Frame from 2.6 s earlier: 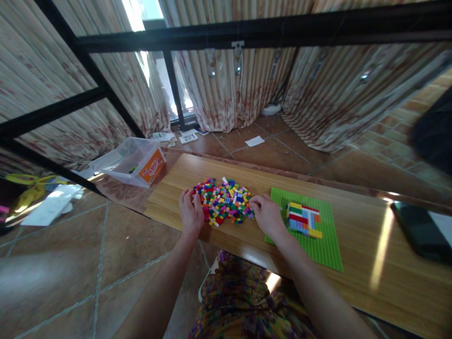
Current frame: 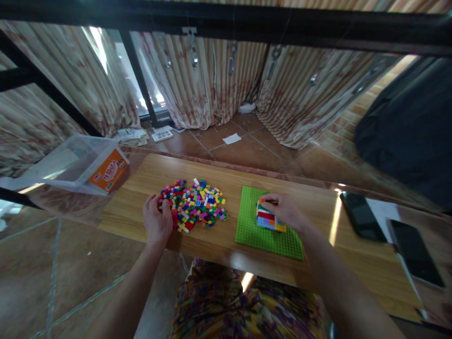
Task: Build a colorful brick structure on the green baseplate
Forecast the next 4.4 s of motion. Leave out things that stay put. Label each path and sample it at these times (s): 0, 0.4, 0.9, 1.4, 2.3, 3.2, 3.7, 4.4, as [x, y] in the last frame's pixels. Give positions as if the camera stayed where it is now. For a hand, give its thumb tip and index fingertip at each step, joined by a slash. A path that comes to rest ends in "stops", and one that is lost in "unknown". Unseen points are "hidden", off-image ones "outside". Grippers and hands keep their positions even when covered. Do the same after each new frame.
right hand: [262, 204]/[258, 201] [262, 204]/[257, 203] [261, 206]/[260, 199] [224, 221]/[222, 221] [277, 205]/[272, 199] [269, 201]/[263, 190] [268, 201]/[261, 191] [225, 214]/[220, 212]

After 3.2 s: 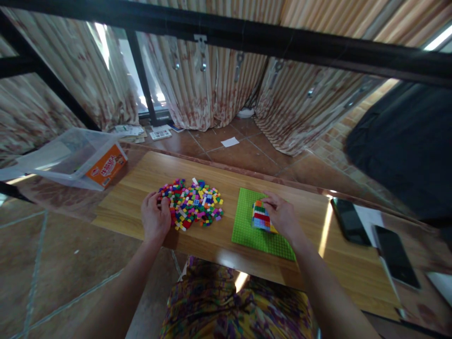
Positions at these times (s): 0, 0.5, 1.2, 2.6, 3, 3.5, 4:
dark green brick: hidden hidden hidden [200, 209] [208, 219] [211, 222] [239, 223]
left hand: [165, 198]/[164, 196] [165, 199]/[164, 196] [164, 199]/[164, 196] [196, 214]/[199, 209] [209, 224]/[208, 232] [203, 224]/[204, 231] [219, 229]/[222, 234]
right hand: [266, 203]/[260, 192] [264, 203]/[258, 194] [224, 214]/[219, 212] [203, 214]/[199, 196] [210, 231]/[206, 214] [217, 227]/[212, 220] [242, 225]/[237, 220]

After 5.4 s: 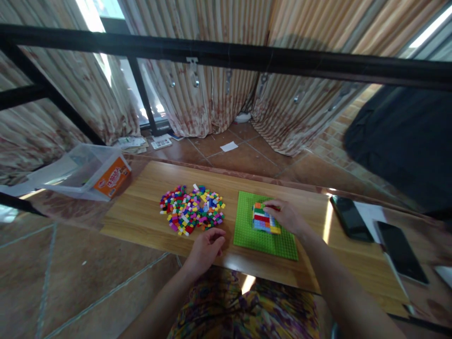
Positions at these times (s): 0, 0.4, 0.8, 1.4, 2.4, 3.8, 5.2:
left hand: [225, 238]/[227, 237] [217, 250]/[219, 247] [198, 250]/[201, 246] [196, 243]/[199, 238] [198, 242]/[200, 238] [219, 236]/[221, 232] [221, 231]/[225, 230]
right hand: [265, 208]/[262, 206] [255, 218]/[252, 214] [219, 236]/[215, 238] [217, 207]/[215, 206] [210, 208]/[209, 203] [300, 234]/[297, 223] [302, 239]/[299, 230]

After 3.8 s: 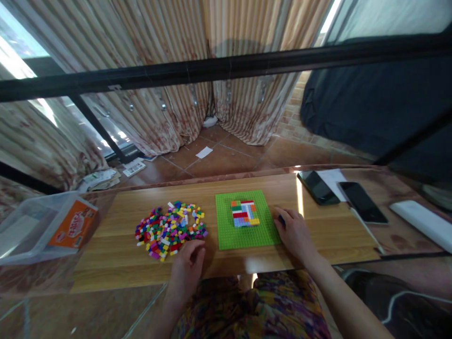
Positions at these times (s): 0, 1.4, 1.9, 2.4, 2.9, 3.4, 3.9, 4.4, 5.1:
dark blue brick: [281, 220] [284, 218] [263, 203] [246, 202] [244, 203] [244, 203] stops
right hand: [278, 219]/[274, 209] [282, 223]/[278, 216] [263, 209]/[260, 199] [249, 208]/[240, 201] [246, 210]/[238, 198] [247, 210]/[237, 199] [245, 200]/[240, 195] [242, 203]/[241, 204] [242, 203]/[241, 205]

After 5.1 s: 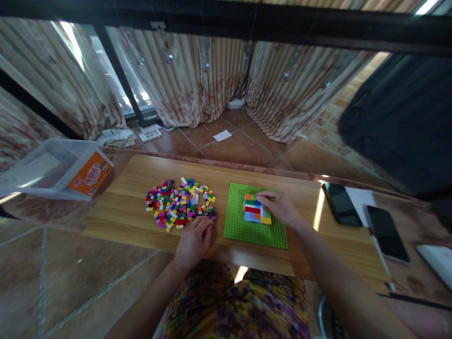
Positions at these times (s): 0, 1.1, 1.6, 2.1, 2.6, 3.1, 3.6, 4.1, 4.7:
right hand: [257, 198]/[254, 199] [264, 194]/[256, 196] [261, 205]/[258, 195] [257, 206]/[255, 196] [264, 188]/[260, 187] [260, 182]/[259, 182] [261, 185]/[257, 183] [259, 182]/[254, 183] [257, 203]/[254, 198]

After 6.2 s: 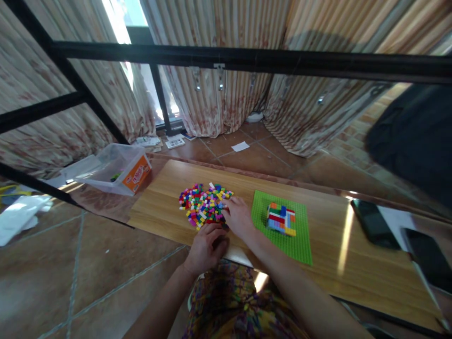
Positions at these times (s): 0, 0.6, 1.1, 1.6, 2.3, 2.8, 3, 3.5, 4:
light blue brick: hidden hidden [255, 226] [278, 211] [278, 210] hidden hidden hidden hidden
left hand: [226, 241]/[229, 236] [225, 242]/[228, 237] [250, 233]/[255, 223] [277, 215]/[280, 212] stops
right hand: [224, 210]/[221, 204] [220, 206]/[219, 206] [258, 226]/[254, 229] [303, 218]/[297, 218] [300, 211]/[294, 211] [296, 210]/[290, 210] [295, 211]/[289, 210] [295, 210]/[289, 210] [285, 207]/[287, 202]

